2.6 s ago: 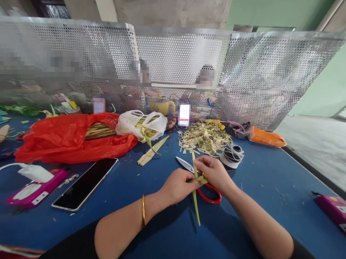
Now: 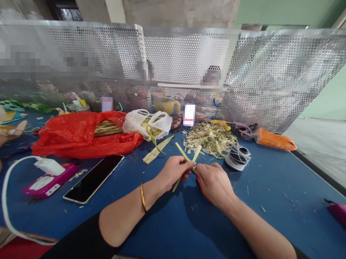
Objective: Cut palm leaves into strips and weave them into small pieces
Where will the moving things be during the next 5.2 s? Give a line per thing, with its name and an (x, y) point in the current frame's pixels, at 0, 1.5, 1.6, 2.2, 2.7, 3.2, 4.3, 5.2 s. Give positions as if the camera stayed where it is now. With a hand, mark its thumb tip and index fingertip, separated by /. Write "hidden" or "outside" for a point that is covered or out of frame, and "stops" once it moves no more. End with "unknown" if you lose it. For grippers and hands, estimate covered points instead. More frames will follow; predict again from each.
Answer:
woven palm leaf strip piece: (191, 164) (197, 174) (198, 178) (203, 182) (193, 163) (193, 164) (195, 168) (199, 179)
left hand: (197, 161)/(191, 167) (203, 165)/(201, 182) (205, 169)/(200, 184) (209, 182)/(201, 195) (199, 164)/(197, 167) (201, 167)/(196, 165) (199, 161)/(198, 171) (207, 183)/(203, 190)
right hand: (195, 168)/(198, 178) (210, 153)/(212, 150) (207, 157)/(206, 154) (202, 161)/(202, 167) (190, 181)/(187, 181) (188, 187)/(192, 197) (202, 158)/(201, 165) (196, 169)/(197, 176)

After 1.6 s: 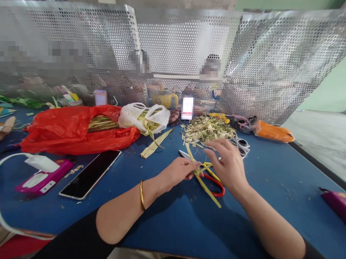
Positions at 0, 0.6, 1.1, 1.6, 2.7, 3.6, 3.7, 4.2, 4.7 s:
woven palm leaf strip piece: (197, 171) (203, 175) (192, 156) (192, 158) (194, 161) (198, 172) (199, 172) (189, 158) (190, 158)
left hand: (204, 162)/(200, 177) (208, 175)/(200, 188) (199, 157)/(196, 160) (200, 160)/(196, 158) (198, 155)/(197, 164) (206, 176)/(202, 182) (206, 180)/(203, 187) (194, 150)/(193, 163) (196, 154)/(192, 160)
right hand: (206, 150)/(205, 147) (201, 154)/(201, 160) (189, 175)/(186, 174) (187, 180)/(192, 190) (201, 151)/(201, 158) (195, 162)/(196, 169) (195, 162)/(199, 172) (202, 156)/(199, 157) (195, 166)/(196, 175)

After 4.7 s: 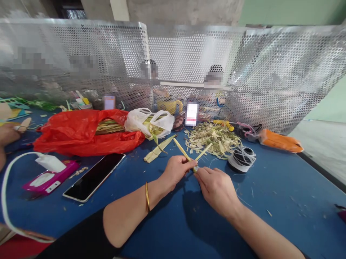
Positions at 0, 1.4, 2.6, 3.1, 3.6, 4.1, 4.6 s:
woven palm leaf strip piece: (194, 165) (196, 162) (199, 167) (197, 171) (196, 163) (193, 165) (206, 185)
left hand: (200, 160)/(195, 166) (197, 160)/(199, 160) (203, 164)/(203, 168) (201, 165)/(197, 174) (201, 162)/(199, 167) (197, 162)/(195, 166) (212, 193)/(208, 200)
right hand: (198, 173)/(199, 182) (205, 162)/(201, 160) (199, 171)/(200, 180) (211, 162)/(210, 162) (200, 168)/(204, 173) (199, 173)/(202, 182) (201, 167)/(201, 174)

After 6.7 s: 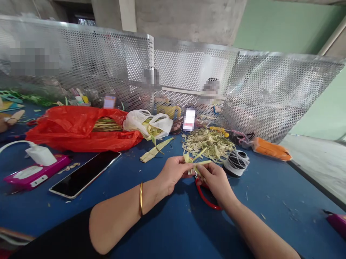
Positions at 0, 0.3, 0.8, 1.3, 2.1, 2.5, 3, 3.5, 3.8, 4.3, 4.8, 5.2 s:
woven palm leaf strip piece: (191, 163) (188, 162) (198, 167) (200, 167) (197, 165) (198, 167) (197, 169) (198, 170) (199, 177) (203, 182) (200, 171) (199, 173)
left hand: (198, 166)/(196, 162) (191, 160)/(189, 159) (198, 169)/(200, 167) (203, 172)/(203, 171) (200, 168)/(198, 169) (199, 170)/(200, 171) (197, 171)/(199, 171) (199, 174)/(200, 176) (199, 179)/(198, 184) (211, 189)/(203, 192) (205, 176)/(201, 184) (204, 178)/(200, 185)
right hand: (196, 164)/(199, 171) (196, 169)/(188, 166) (201, 164)/(201, 170) (198, 164)/(202, 172) (202, 160)/(201, 165) (199, 168)/(203, 175) (198, 171)/(203, 177) (200, 167)/(203, 169) (198, 167)/(201, 173) (202, 163)/(205, 169) (205, 157)/(206, 164) (201, 160)/(204, 168)

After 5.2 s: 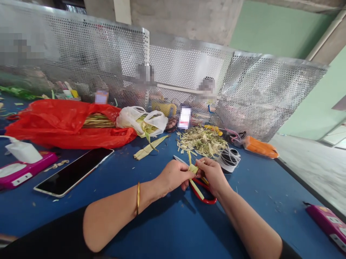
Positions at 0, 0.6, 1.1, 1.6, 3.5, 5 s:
woven palm leaf strip piece: (193, 170) (186, 160) (186, 162) (185, 159) (192, 178) (188, 160)
left hand: (197, 174)/(194, 181) (196, 167)/(190, 169) (193, 162)/(190, 165) (189, 153)/(187, 160) unknown
right hand: (196, 157)/(198, 165) (184, 174)/(185, 180) (179, 186)/(179, 193) (194, 162)/(195, 163) (196, 160)/(194, 165) (186, 171)/(192, 184)

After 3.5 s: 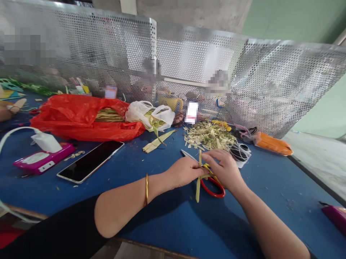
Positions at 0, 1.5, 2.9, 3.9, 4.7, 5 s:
woven palm leaf strip piece: (201, 171) (196, 154) (194, 151) (196, 154) stops
right hand: (204, 154)/(202, 159) (194, 164)/(200, 177) (201, 158)/(205, 171) (200, 160)/(199, 169) (209, 150)/(207, 156) (209, 151)/(206, 155)

